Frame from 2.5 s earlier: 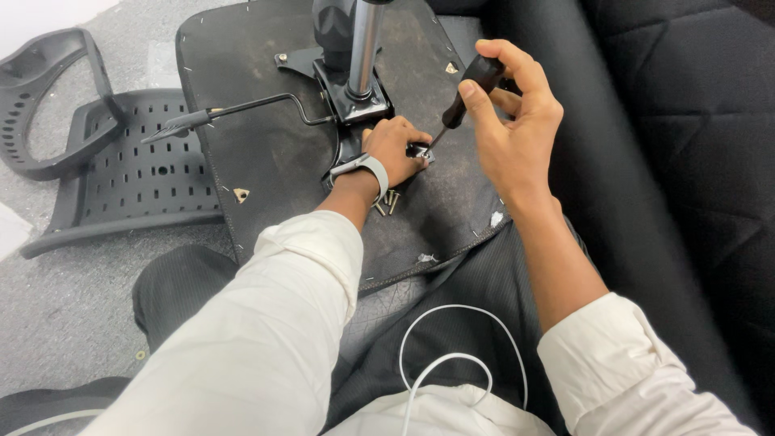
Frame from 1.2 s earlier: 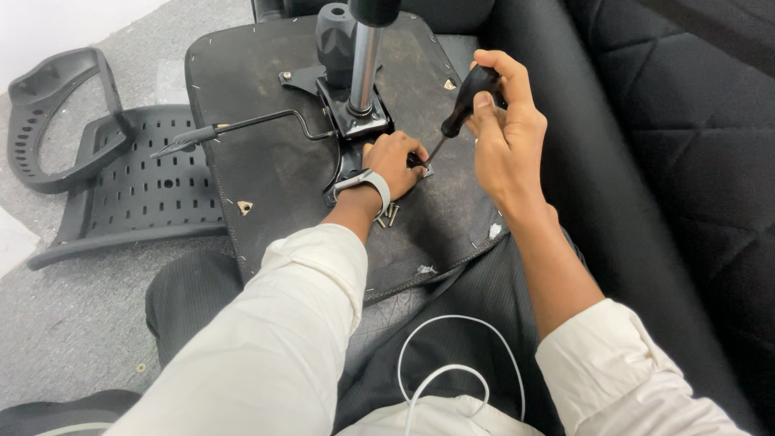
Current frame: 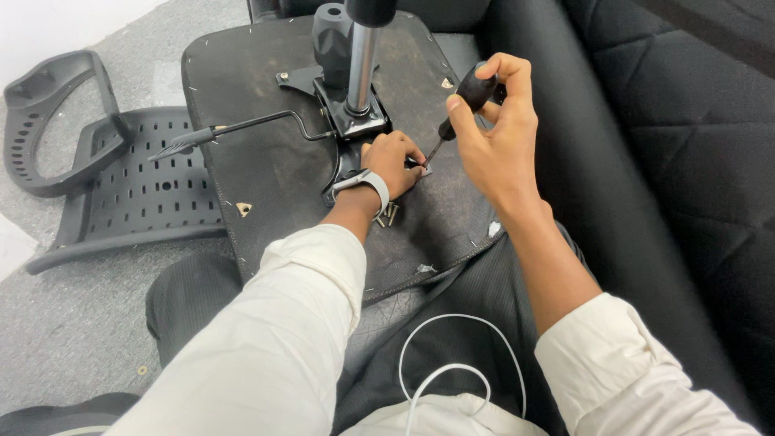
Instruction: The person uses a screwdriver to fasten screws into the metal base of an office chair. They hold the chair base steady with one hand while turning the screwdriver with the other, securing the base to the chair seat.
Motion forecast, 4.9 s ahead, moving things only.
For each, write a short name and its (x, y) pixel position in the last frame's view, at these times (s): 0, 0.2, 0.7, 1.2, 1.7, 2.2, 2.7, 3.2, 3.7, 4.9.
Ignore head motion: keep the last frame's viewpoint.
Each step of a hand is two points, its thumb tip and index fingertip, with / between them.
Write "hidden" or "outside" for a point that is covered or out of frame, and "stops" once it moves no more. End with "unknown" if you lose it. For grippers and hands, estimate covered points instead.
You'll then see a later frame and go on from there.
right hand: (456, 99)/(480, 72) (455, 95)/(479, 70) (467, 106)/(477, 68) (466, 96)/(480, 60) (459, 107)/(473, 65) (464, 102)/(488, 83) (463, 104)/(482, 82) (464, 106)/(485, 71) (467, 97)/(488, 62) (469, 92)/(497, 54)

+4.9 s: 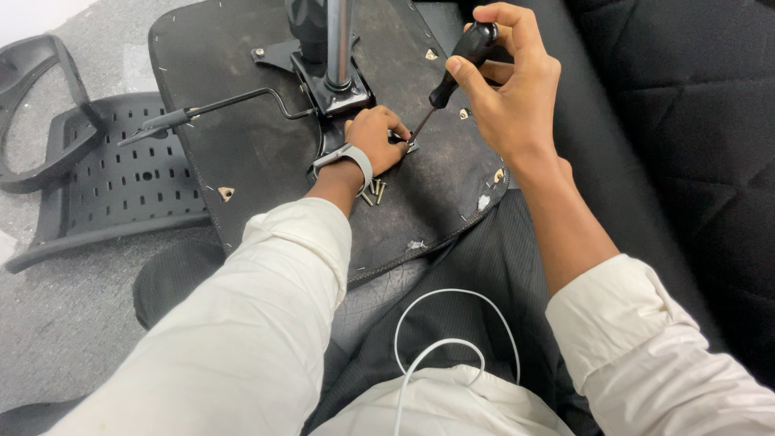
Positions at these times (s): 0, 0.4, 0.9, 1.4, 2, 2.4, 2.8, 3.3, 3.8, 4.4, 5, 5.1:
black-handled screwdriver: (452, 80) (452, 80) (452, 79) (446, 82) (441, 83) (445, 84) (442, 83) (440, 82) stops
right hand: (453, 58)/(480, 14) (453, 58)/(481, 17) (453, 56)/(484, 13) (443, 63)/(471, 18) (433, 68)/(456, 22) (439, 63)/(466, 21) (437, 64)/(462, 19) (430, 54)/(458, 21) (444, 57)/(444, 30) (441, 69)/(456, 30) (433, 61)/(442, 23) (441, 62)/(454, 12)

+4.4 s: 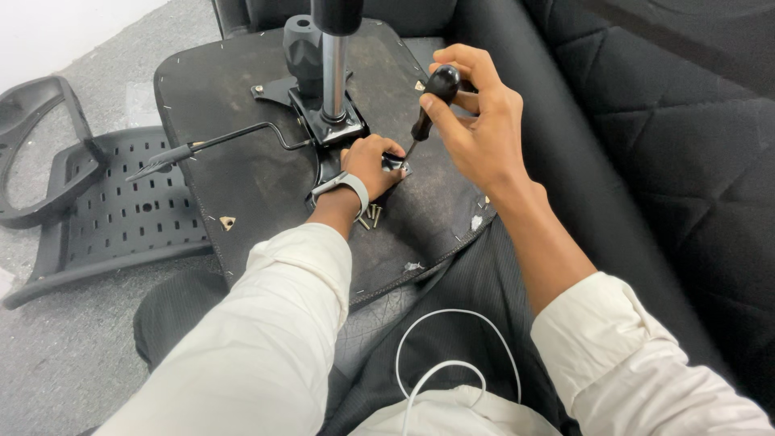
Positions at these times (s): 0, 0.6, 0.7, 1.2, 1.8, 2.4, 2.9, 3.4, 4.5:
right hand: (429, 98)/(442, 63) (422, 91)/(428, 57) (429, 92)/(440, 47) (420, 84)/(431, 50) (428, 82)/(440, 53) (425, 85)/(432, 53) (439, 85)/(449, 54) (446, 86)/(442, 51) (443, 77)/(446, 38)

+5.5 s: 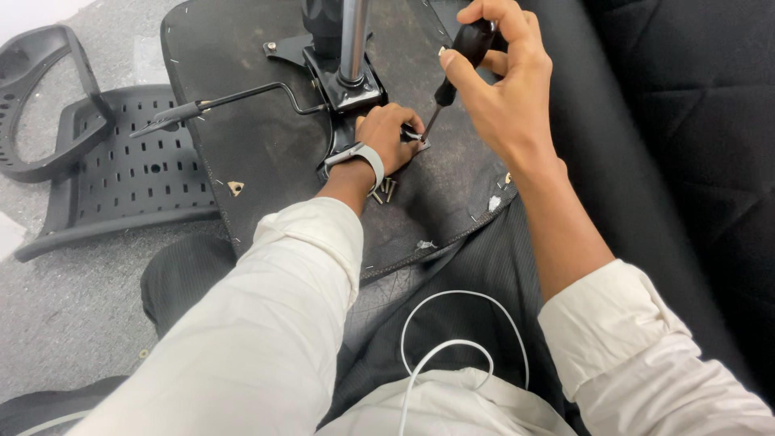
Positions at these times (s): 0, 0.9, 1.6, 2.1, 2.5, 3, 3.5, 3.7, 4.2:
right hand: (453, 53)/(463, 18) (462, 51)/(473, 9) (467, 51)/outside (468, 51)/(474, 15) (471, 52)/(478, 1) (471, 55)/(481, 3) (471, 56)/(482, 5) (465, 51)/(478, 4) (484, 61)/(490, 16)

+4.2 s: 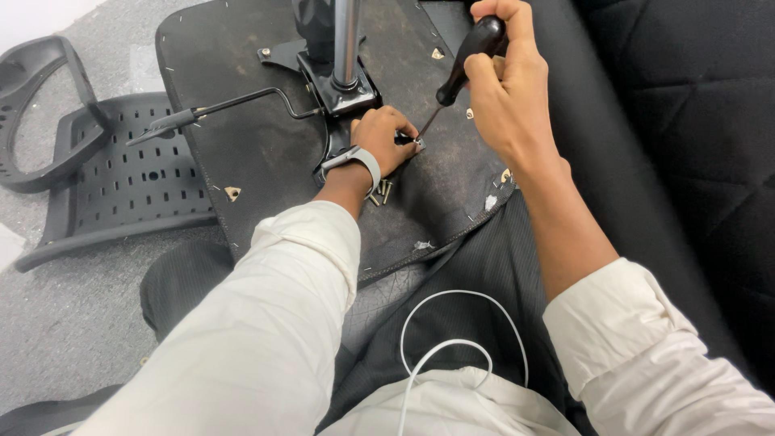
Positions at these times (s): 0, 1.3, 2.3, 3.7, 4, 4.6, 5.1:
right hand: (477, 60)/(481, 16) (450, 55)/(461, 20) (462, 49)/(474, 3) (466, 57)/(479, 15) (455, 53)/(472, 19) (451, 59)/(469, 22) (458, 52)/(462, 17)

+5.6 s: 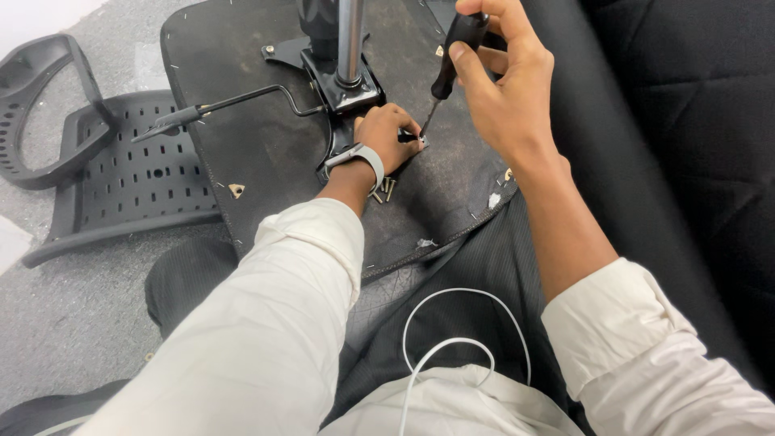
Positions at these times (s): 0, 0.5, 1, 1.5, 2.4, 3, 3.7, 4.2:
black-handled screwdriver: (449, 73) (451, 72) (450, 73) (457, 75) (461, 75) stops
right hand: (457, 45)/(462, 13) (453, 51)/(466, 12) (452, 44)/(462, 8) (467, 52)/(475, 20) (464, 51)/(485, 17) (481, 60)/(493, 31) (471, 65)/(481, 15) (467, 58)/(484, 17)

